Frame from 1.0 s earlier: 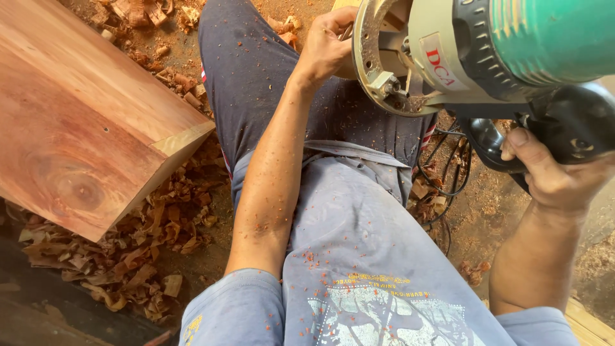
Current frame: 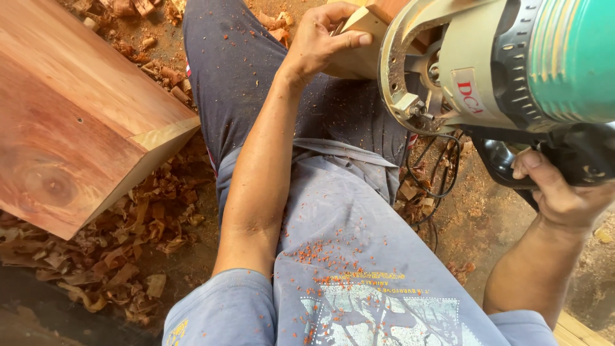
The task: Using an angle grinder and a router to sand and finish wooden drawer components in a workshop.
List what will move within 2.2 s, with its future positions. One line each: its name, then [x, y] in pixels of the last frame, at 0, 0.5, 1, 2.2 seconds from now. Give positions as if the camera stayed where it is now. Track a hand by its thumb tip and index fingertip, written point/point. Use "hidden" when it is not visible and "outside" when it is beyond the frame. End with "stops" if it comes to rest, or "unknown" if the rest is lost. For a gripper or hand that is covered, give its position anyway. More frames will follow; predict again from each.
green and silver plunge router: [514, 67] [528, 62] [520, 42] outside
left hand: [369, 42]/[370, 17] [366, 45]/[364, 21] [349, 43]/[348, 19] outside
right hand: [533, 154]/[555, 135] [541, 167]/[575, 132] [521, 161]/[542, 139] [556, 137]/[588, 88]

